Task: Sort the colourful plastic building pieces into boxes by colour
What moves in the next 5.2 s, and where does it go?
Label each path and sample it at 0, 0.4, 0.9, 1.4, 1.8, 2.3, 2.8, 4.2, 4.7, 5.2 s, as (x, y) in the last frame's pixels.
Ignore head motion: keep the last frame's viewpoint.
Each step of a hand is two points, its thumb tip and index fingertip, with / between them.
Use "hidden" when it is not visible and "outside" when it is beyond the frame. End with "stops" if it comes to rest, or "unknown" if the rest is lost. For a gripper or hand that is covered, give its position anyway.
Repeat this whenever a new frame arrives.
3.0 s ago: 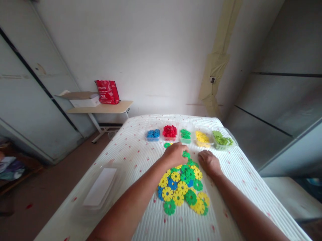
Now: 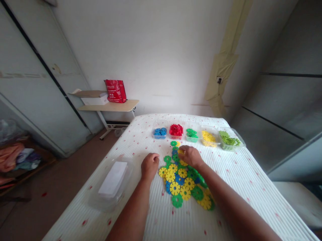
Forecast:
yellow plastic flower discs: (181, 153) (184, 162) (185, 160) (185, 163) (185, 161) (208, 133) hidden hidden hidden hidden
green plastic flower discs: (168, 159) (168, 159) (168, 159) (168, 159) (168, 159) (168, 159) (168, 159) (176, 155) (176, 154) (183, 163)
left hand: (156, 158)/(159, 156) (156, 158)/(159, 156) (156, 158)/(159, 157) (156, 158)/(159, 157) (156, 158)/(159, 156) (156, 158)/(159, 157) (156, 158)/(159, 157) (176, 158)/(175, 153) (176, 157)/(176, 152) (182, 165)/(183, 164)
right hand: (181, 154)/(180, 152) (187, 165)/(181, 159) (188, 163)/(184, 156) (187, 169)/(181, 161) (187, 166)/(182, 158) (208, 134)/(207, 127) (209, 155)/(208, 158) stops

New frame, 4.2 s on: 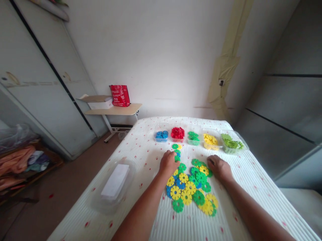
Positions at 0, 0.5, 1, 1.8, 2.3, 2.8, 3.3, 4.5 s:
green plastic flower discs: (177, 159) (177, 157) (185, 166) (196, 133) hidden hidden hidden hidden
yellow plastic flower discs: (204, 171) (204, 171) (204, 171) (204, 171) (204, 171) (208, 169) (212, 167) (202, 163)
left hand: (177, 162)/(176, 156) (177, 160)/(176, 155) (183, 169)/(183, 167) (195, 137)/(197, 130) (165, 157)/(168, 156) (159, 161)/(162, 159) stops
right hand: (209, 161)/(208, 163) (209, 160)/(208, 163) (210, 161)/(209, 163) (210, 160)/(208, 163) (210, 161)/(208, 162) (203, 169)/(196, 165) (214, 164)/(209, 160) (204, 164)/(200, 157)

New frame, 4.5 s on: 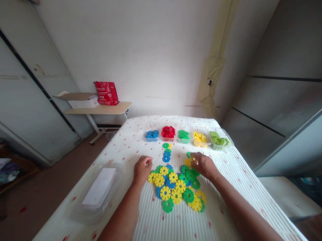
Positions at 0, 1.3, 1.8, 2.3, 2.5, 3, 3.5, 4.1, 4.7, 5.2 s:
yellow plastic flower discs: (192, 161) (186, 161) (197, 140) hidden hidden hidden hidden hidden hidden hidden
green plastic flower discs: hidden hidden (203, 164) (203, 164) (203, 164) (204, 163) (195, 151) (195, 157) (199, 168) (164, 153)
left hand: (149, 162)/(152, 160) (149, 162)/(152, 160) (149, 162)/(152, 160) (148, 162)/(152, 160) (150, 161)/(153, 160) (205, 165)/(204, 159) (196, 155)/(195, 148) (195, 162)/(195, 155) (198, 174)/(200, 168) (166, 158)/(168, 152)
right hand: (193, 161)/(190, 155) (186, 162)/(186, 159) (197, 144)/(198, 140) (203, 149)/(203, 152) (211, 155)/(209, 158) (216, 151)/(216, 152) (215, 151)/(214, 152) (215, 151)/(214, 153) stops

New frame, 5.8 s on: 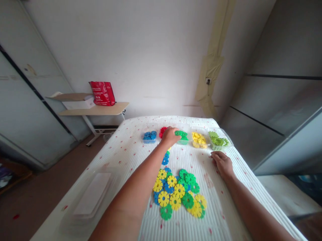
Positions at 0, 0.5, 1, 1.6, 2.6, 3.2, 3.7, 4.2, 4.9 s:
yellow plastic flower discs: (168, 147) (168, 147) (168, 147) (168, 147) (161, 149) (169, 159) (172, 181) (171, 178) (171, 182)
left hand: (179, 138)/(179, 132) (164, 154)/(167, 151) (143, 165)/(147, 163) stops
right hand: (212, 154)/(211, 155) (211, 155)/(210, 156) (208, 157)/(206, 157) (172, 150)/(167, 150) (162, 152)/(160, 146) (169, 161)/(167, 156) (172, 188)/(169, 178) (172, 181)/(168, 176) (174, 187)/(170, 180)

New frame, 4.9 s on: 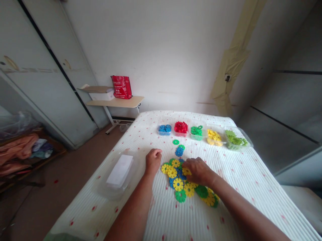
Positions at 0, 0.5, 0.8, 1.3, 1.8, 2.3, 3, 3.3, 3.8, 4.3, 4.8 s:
yellow plastic flower discs: (186, 171) (176, 164) (175, 163) (174, 168) (168, 172) (176, 170) (207, 149) (214, 134) hidden hidden hidden
pile of mixed-colour plastic discs: (188, 181) (188, 181) (188, 181) (188, 181) (188, 181) (188, 181) (188, 181) (188, 181) (188, 182) (184, 172) (187, 169)
left hand: (158, 154)/(162, 152) (158, 154)/(162, 152) (158, 154)/(162, 152) (158, 154)/(162, 152) (158, 154)/(162, 152) (158, 154)/(162, 152) (159, 154)/(162, 152) (159, 154)/(162, 152) (167, 162)/(166, 150) (181, 185)/(176, 160) (170, 158)/(166, 149)
right hand: (189, 176)/(185, 169) (178, 168)/(172, 161) (176, 168)/(173, 162) (176, 171)/(172, 165) (171, 177)/(169, 172) (177, 176)/(174, 170) (204, 150)/(203, 147) (213, 131)/(213, 126) (212, 207)/(205, 173) (196, 172)/(196, 155) (205, 187)/(205, 164)

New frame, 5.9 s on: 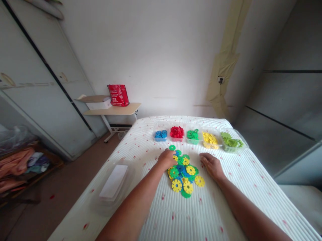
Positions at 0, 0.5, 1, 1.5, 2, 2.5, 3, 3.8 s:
green plastic flower discs: (178, 153) (178, 153) (178, 152) (180, 153) (171, 148) (187, 155) (191, 158) (202, 165)
left hand: (175, 163)/(176, 153) (173, 163)/(173, 155) (157, 156)/(159, 154) stops
right hand: (202, 157)/(200, 156) (202, 158)/(199, 158) (183, 155)/(177, 149) (180, 155)/(180, 150) (170, 150)/(170, 146) (190, 157)/(183, 152) (192, 163)/(187, 157) (205, 169)/(199, 165)

